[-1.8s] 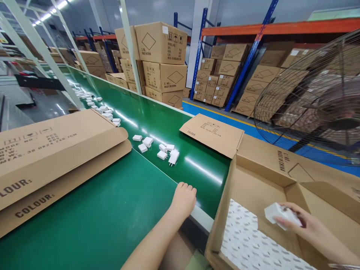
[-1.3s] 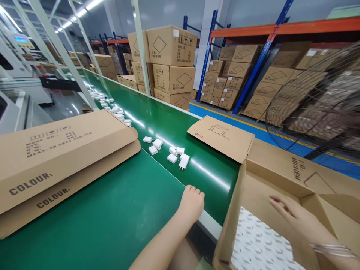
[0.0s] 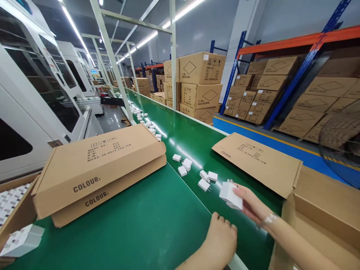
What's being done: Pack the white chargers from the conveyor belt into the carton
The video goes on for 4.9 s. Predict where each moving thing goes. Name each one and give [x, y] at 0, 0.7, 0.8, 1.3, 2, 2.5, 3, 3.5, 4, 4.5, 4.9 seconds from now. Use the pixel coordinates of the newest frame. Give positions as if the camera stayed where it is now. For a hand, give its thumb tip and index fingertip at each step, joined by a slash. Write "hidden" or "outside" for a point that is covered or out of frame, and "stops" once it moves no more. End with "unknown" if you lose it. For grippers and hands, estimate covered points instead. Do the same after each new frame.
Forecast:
bunch of white chargers: [231, 195] outside outside hidden hidden hidden hidden hidden hidden hidden hidden
bunch of white chargers: [204, 184] [204, 184] [204, 184] [204, 184] [204, 184] [231, 209] hidden hidden outside hidden hidden
bunch of white chargers: [213, 176] [213, 176] [213, 176] [213, 176] [213, 176] [213, 176] [213, 176] [213, 176] [213, 176] [213, 176] [254, 209]
right hand: [227, 191]/[223, 191] outside outside outside [218, 188]/[221, 188] [222, 212]/[223, 201] outside/[275, 269] outside outside outside [246, 212]/[244, 205]

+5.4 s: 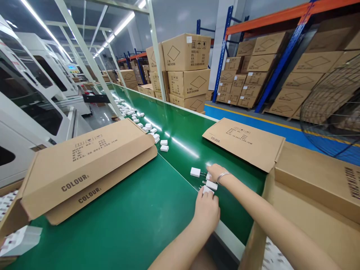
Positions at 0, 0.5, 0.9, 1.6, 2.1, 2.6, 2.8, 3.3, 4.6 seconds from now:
bunch of white chargers: [209, 175] [245, 180] outside [353, 262] [282, 220] [278, 224] stops
bunch of white chargers: [207, 191] [223, 190] [231, 200] [244, 216] [253, 224] [256, 219] [256, 212] [238, 206] [283, 237]
left hand: [216, 205]/[216, 202] [217, 189]/[218, 184] [223, 194]/[221, 187] [215, 209]/[226, 207] [224, 216]/[235, 213] [227, 212]/[234, 207] [225, 203]/[225, 200] [213, 200]/[216, 195] [211, 196]/[215, 196]
right hand: [205, 176]/[205, 172] [236, 176]/[235, 178] [325, 237]/[297, 228] [339, 247]/[304, 234] [284, 223]/[276, 216] [272, 215]/[262, 207] [239, 218]/[231, 199] [225, 224]/[217, 203] [259, 206]/[244, 202]

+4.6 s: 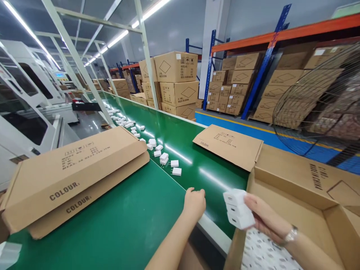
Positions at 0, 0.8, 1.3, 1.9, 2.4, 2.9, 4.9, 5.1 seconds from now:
bunch of white chargers: [238, 208] [281, 261] [293, 216] hidden hidden hidden hidden hidden
bunch of white chargers: [177, 172] [177, 172] [177, 172] [177, 172] [183, 182] [181, 176] hidden hidden
right hand: [235, 199]/[226, 198] [280, 232]/[256, 236] [296, 208]/[286, 206] [261, 207]/[256, 202] [185, 187]/[187, 182] [184, 179]/[185, 175] unknown

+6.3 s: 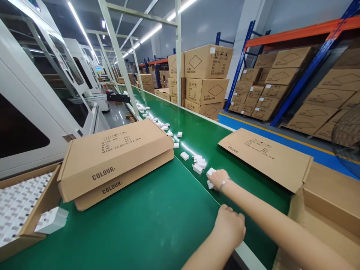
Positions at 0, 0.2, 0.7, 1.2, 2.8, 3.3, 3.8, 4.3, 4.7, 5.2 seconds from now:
bunch of white chargers: [211, 178] [226, 192] [229, 198] [283, 231] hidden hidden hidden hidden hidden hidden
bunch of white chargers: [199, 164] [199, 164] [199, 164] [199, 164] [199, 164] [199, 164] [238, 191] [243, 195] [249, 206] [256, 200]
left hand: [243, 226]/[239, 223] [244, 225]/[239, 224] [241, 224]/[238, 223] [241, 224]/[238, 225] [238, 221]/[238, 225] [221, 202]/[226, 200] [220, 196]/[225, 181] [220, 198]/[223, 186] [237, 212]/[228, 205] [241, 206]/[237, 198]
right hand: [209, 185]/[210, 180] [222, 194]/[223, 188] [224, 201]/[223, 191] [265, 198]/[263, 219] unknown

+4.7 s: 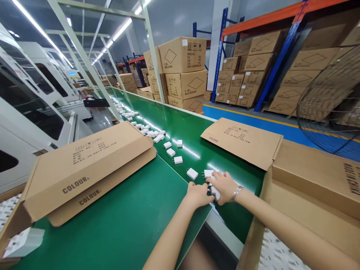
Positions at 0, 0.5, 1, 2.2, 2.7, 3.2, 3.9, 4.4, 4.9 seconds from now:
bunch of white chargers: [214, 191] [218, 184] [232, 199] [292, 212] [345, 258] [326, 255] [311, 250] [299, 243] [307, 247]
bunch of white chargers: [192, 173] [192, 173] [192, 173] [213, 186] [223, 191] [222, 189] [222, 187] [237, 192] [237, 192]
left hand: [214, 198]/[208, 193] [218, 191]/[215, 185] [230, 213]/[226, 196] [229, 188]/[228, 182] [209, 194]/[217, 191] [217, 197]/[215, 187] [219, 195]/[215, 185] [260, 213]/[249, 210] [266, 228]/[271, 238]
right hand: [220, 202]/[208, 182] [215, 195]/[217, 177] [239, 212]/[226, 187] [295, 199]/[267, 190] [330, 224]/[295, 226] [318, 222]/[286, 223] [310, 223]/[276, 223] [303, 219]/[270, 217] [305, 219]/[275, 225]

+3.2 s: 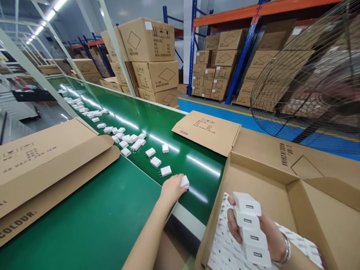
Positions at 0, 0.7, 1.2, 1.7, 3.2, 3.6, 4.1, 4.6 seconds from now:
bunch of white chargers: [251, 228] [244, 226] [239, 220] [242, 222] [241, 200] stops
bunch of white chargers: [184, 182] [184, 181] [186, 187] [186, 187] [192, 193] [199, 195] [196, 195] [192, 193]
left hand: [184, 190]/[183, 180] [186, 187]/[183, 178] [214, 199]/[206, 197] [216, 213]/[220, 220] [185, 192]/[186, 186] [187, 195]/[187, 185] [179, 185]/[186, 179] [186, 200]/[191, 184]
right hand: [253, 198]/[232, 204] [248, 199]/[226, 205] [245, 197]/[222, 201] [246, 197]/[224, 207] [195, 220]/[189, 201] [202, 202]/[196, 193] [193, 202]/[193, 192] [192, 203]/[191, 186]

